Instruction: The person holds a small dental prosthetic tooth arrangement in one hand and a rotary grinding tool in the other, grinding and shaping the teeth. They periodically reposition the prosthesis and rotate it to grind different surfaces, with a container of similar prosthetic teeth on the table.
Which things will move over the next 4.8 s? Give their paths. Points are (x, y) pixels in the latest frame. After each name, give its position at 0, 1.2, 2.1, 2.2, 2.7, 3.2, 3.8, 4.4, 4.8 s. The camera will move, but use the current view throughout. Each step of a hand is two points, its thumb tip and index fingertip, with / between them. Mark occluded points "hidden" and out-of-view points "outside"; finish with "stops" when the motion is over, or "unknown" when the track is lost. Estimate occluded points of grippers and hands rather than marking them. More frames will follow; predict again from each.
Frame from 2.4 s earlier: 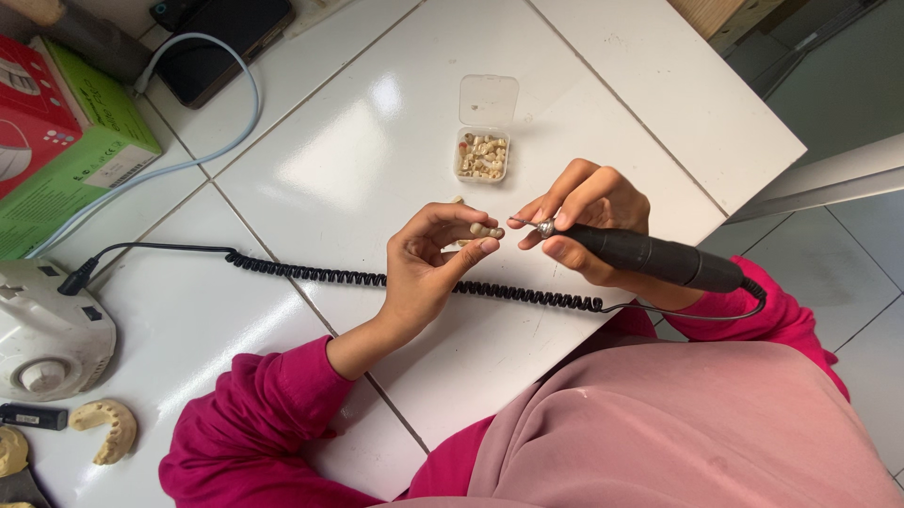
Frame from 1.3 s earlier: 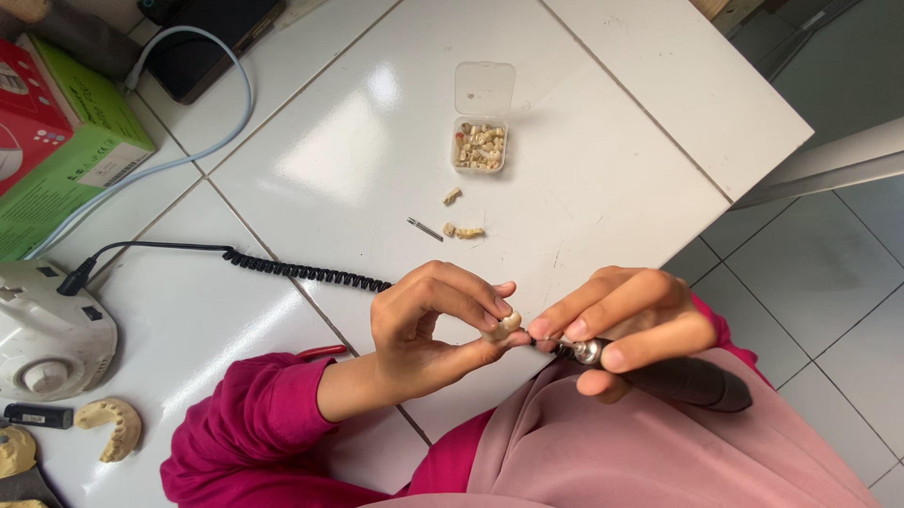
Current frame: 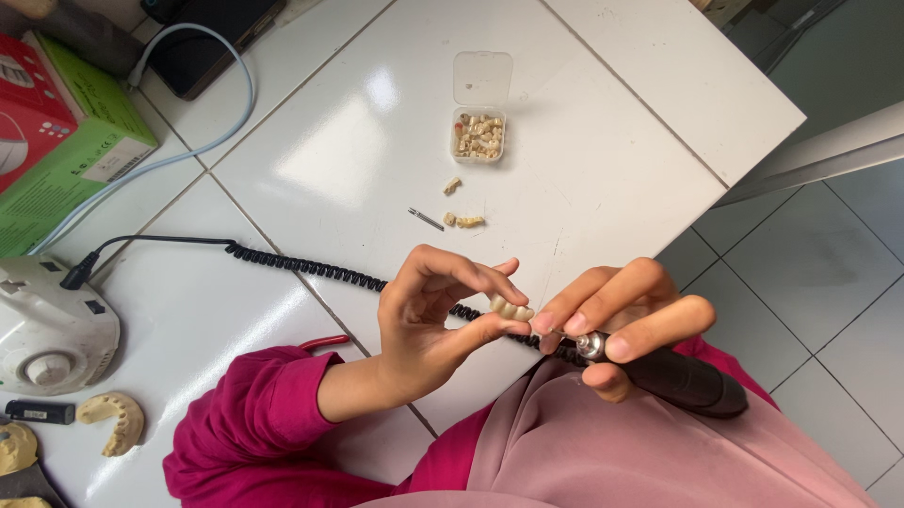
small ivory dental bridge: (511, 309) (511, 334) (510, 336) (510, 336) (509, 333) (508, 332) (501, 284) (490, 255) (488, 256)
black corded rotary grinding tool: (667, 375) (680, 410) (675, 411) (675, 408) (679, 404) (677, 402) (640, 353) (628, 315) (627, 319)
left hand: (512, 320)/(487, 284) (512, 349)/(494, 306) (514, 354)/(489, 315) (512, 353)/(489, 314) (510, 349)/(491, 310) (510, 347)/(493, 307) (499, 297)/(482, 261) (489, 268)/(479, 237) (486, 270)/(476, 239)
right hand: (585, 374)/(620, 334) (572, 375)/(609, 355) (571, 382)/(607, 360) (573, 381)/(611, 356) (570, 374)/(606, 353) (567, 372)/(605, 351) (558, 317)/(590, 295) (538, 278)/(562, 261) (532, 280)/(555, 267)

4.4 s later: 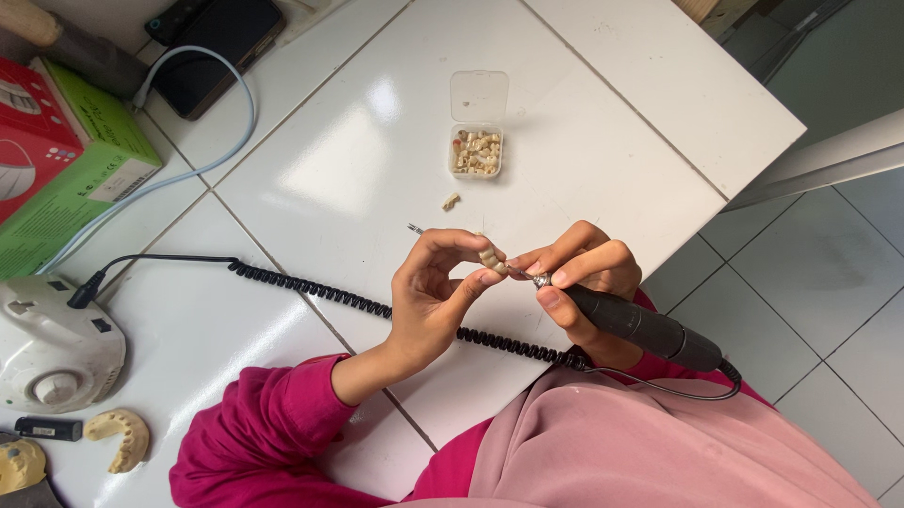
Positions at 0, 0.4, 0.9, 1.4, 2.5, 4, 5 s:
black corded rotary grinding tool: (633, 322) (632, 325) (632, 327) (632, 329) (632, 332) (631, 329) (628, 342)
left hand: (492, 275)/(482, 243) (490, 276)/(479, 245) (491, 279)/(480, 246) (492, 281)/(481, 247) (491, 282)/(478, 250) (490, 279)/(479, 247) (486, 283)/(471, 274)
right hand: (541, 284)/(565, 268) (535, 286)/(558, 273) (536, 288)/(560, 273) (537, 291)/(560, 276) (538, 290)/(560, 275) (536, 290)/(557, 277) (554, 314)/(578, 291)

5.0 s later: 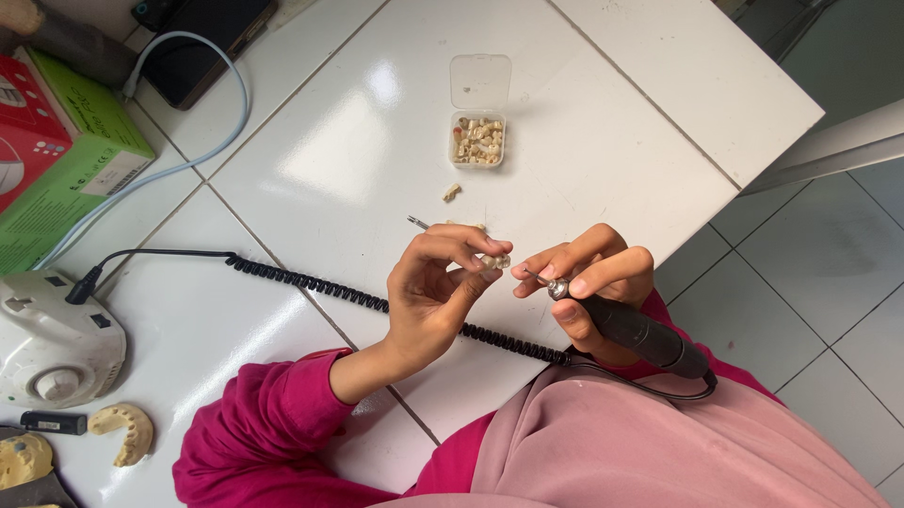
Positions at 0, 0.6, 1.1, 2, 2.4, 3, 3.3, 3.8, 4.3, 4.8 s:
left hand: (489, 272)/(474, 263) (496, 277)/(477, 259) (487, 268)/(478, 252) (495, 272)/(506, 246) (491, 270)/(509, 256) (492, 267)/(514, 253) (495, 268)/(515, 255) (496, 267)/(513, 252) stops
right hand: (558, 302)/(582, 279) (562, 299)/(589, 272) (553, 295)/(578, 269) (573, 293)/(597, 265) (578, 303)/(601, 271) (562, 307)/(587, 278) (556, 304)/(581, 280) (543, 290)/(569, 277) stops

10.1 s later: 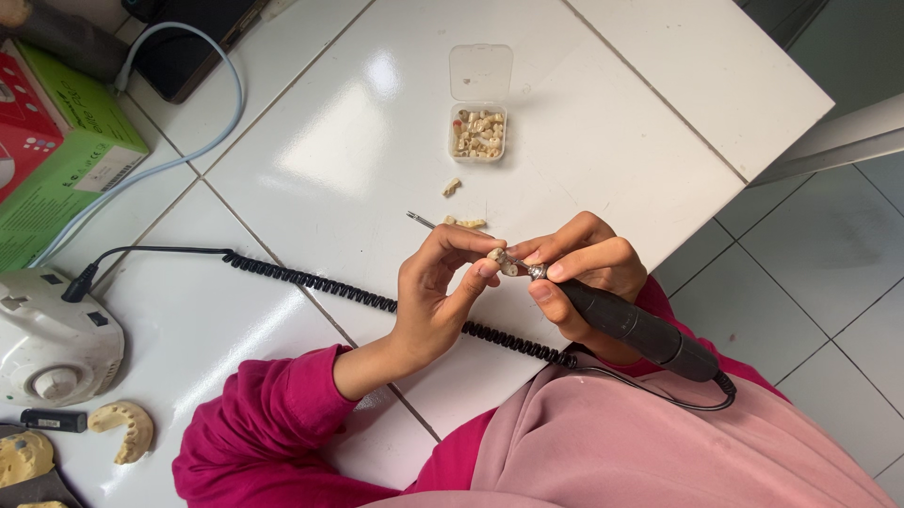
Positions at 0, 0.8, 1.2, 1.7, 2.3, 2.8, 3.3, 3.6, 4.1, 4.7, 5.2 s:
left hand: (491, 264)/(492, 246) (491, 263)/(494, 244) (491, 263)/(492, 244) (489, 262)/(496, 245) (490, 256)/(494, 234) (491, 250)/(491, 227) (493, 256)/(490, 239) (491, 258)/(488, 241) (490, 261)/(484, 244) stops

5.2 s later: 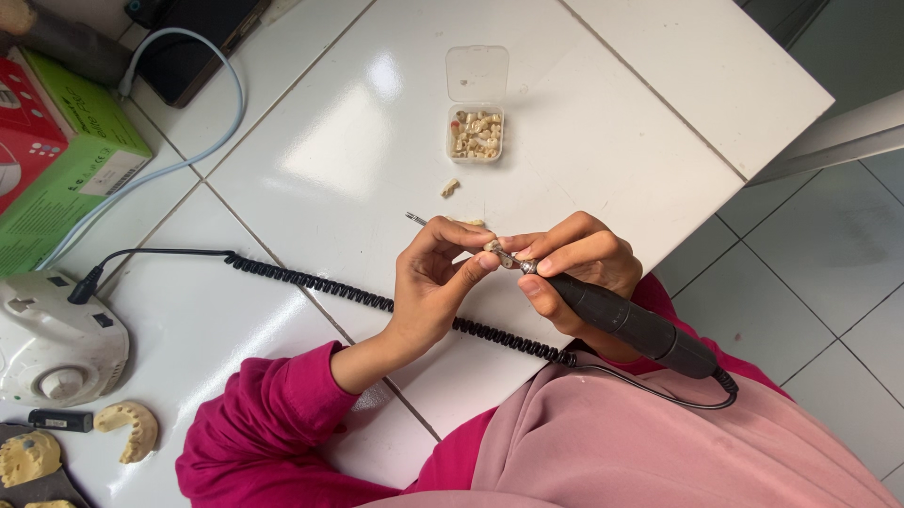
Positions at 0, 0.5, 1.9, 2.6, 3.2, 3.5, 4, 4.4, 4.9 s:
black corded rotary grinding tool: (621, 317) (629, 311) (631, 317) (631, 314) (631, 313) (628, 305) (630, 299) stops
left hand: (490, 261)/(482, 246) (488, 260)/(487, 237) (487, 260)/(486, 235) (498, 277)/(477, 262) (494, 269)/(475, 247) (490, 253)/(469, 234) (494, 256)/(474, 248) (494, 254)/(475, 238) (491, 251)/(470, 228)
right hand: (523, 273)/(546, 262) (540, 268)/(566, 252) (547, 278)/(571, 259) (552, 272)/(576, 253) (549, 271)/(575, 252) (542, 259)/(566, 241) (543, 253)/(568, 231) stops

